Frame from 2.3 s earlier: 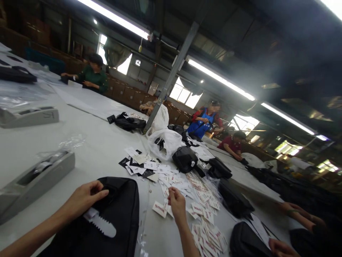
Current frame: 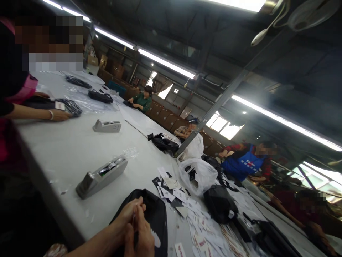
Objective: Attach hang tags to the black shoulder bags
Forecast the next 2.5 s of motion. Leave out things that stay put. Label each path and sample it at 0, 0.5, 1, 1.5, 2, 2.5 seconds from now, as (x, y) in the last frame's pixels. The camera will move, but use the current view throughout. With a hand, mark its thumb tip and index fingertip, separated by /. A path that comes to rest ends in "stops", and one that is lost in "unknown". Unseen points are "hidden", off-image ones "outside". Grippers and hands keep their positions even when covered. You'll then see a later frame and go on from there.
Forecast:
black shoulder bag: (142, 225) (142, 225) (140, 221) (137, 218) (137, 215) (137, 215)
left hand: (144, 196)/(140, 207) (141, 192)/(137, 206) (140, 181)/(139, 188) (146, 189)/(145, 192) (143, 199)/(142, 201) (140, 205)/(140, 208)
right hand: (137, 223)/(140, 205) (134, 219)/(132, 212) (141, 221)/(136, 217) (146, 206)/(142, 211) (147, 203)/(144, 205) (145, 205)/(142, 206)

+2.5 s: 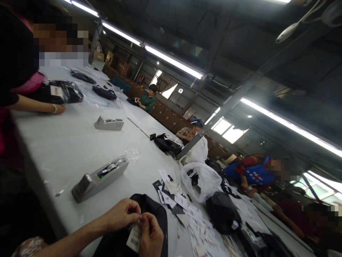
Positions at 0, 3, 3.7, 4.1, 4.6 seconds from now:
black shoulder bag: (136, 228) (142, 220) outside stops
small white hang tag with red print: (135, 236) (126, 207) (119, 220) stops
long hang tag set with QR code: hidden (221, 238) outside outside outside
left hand: (139, 216)/(139, 219) (119, 204)/(122, 201) outside unknown
right hand: (145, 216)/(141, 217) (231, 201)/(228, 208) outside outside outside

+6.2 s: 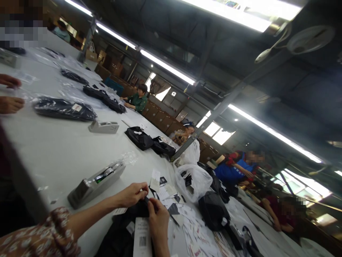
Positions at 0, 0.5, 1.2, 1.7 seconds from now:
black shoulder bag: (128, 232) (128, 230) (128, 234) (139, 236)
long hang tag set with QR code: (142, 237) (142, 236) (142, 237) (137, 246)
left hand: (146, 194)/(147, 196) (149, 201)/(150, 201) (147, 194)/(145, 199) (144, 219)/(141, 223)
right hand: (151, 202)/(148, 199) (150, 201)/(146, 203) (155, 203)/(151, 205) (145, 241)/(151, 226)

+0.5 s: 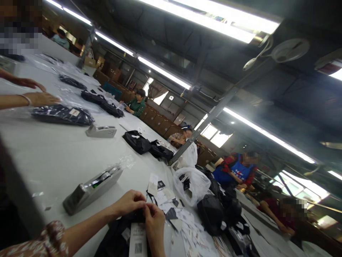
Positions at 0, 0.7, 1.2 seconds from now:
black shoulder bag: (124, 234) (124, 238) (135, 240)
long hang tag set with QR code: (138, 240) (139, 241) (133, 250)
left hand: (146, 204)/(146, 204) (143, 197)/(141, 201) (140, 222)/(138, 226)
right hand: (146, 204)/(143, 206) (151, 206)/(147, 208) (141, 245)/(148, 229)

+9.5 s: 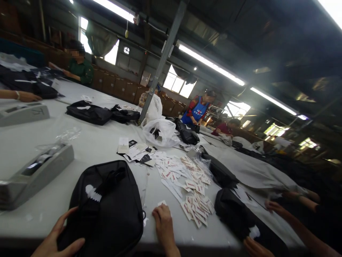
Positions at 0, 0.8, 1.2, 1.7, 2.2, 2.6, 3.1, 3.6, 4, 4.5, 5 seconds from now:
black shoulder bag: hidden (106, 191) (110, 200) (107, 208) (105, 204) (104, 205) (104, 204) (100, 200) (103, 199) (101, 194) (103, 195)
small white hang tag with red print: (162, 206) hidden hidden hidden (163, 215) (146, 218) (125, 222) (102, 226) (107, 221) (113, 215) (118, 209)
right hand: (156, 210)/(153, 214) (132, 187)/(128, 189) (138, 203)/(135, 204) (145, 203)/(142, 204) (137, 187)/(134, 189) (142, 180)/(140, 183) (107, 193)/(106, 198) (116, 204)/(118, 211) (135, 182)/(135, 187) (128, 174)/(124, 178) (123, 181)/(120, 181)

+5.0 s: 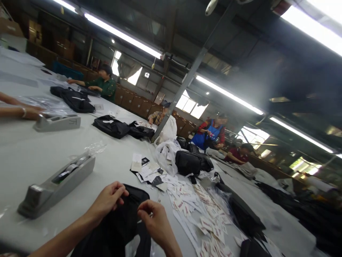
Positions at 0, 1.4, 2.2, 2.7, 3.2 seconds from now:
black shoulder bag: (120, 225) (128, 226) (120, 220) stops
small white hang tag with red print: (132, 247) (134, 255) (134, 216) (134, 217) hidden
left hand: (127, 186)/(125, 192) (132, 201)/(131, 204) (137, 205)/(133, 211) (135, 205)/(132, 212) (136, 204)/(130, 211)
right hand: (142, 211)/(138, 210) (150, 221)/(145, 219) (138, 205)/(140, 197) (137, 206)/(138, 199) (133, 208)/(132, 204)

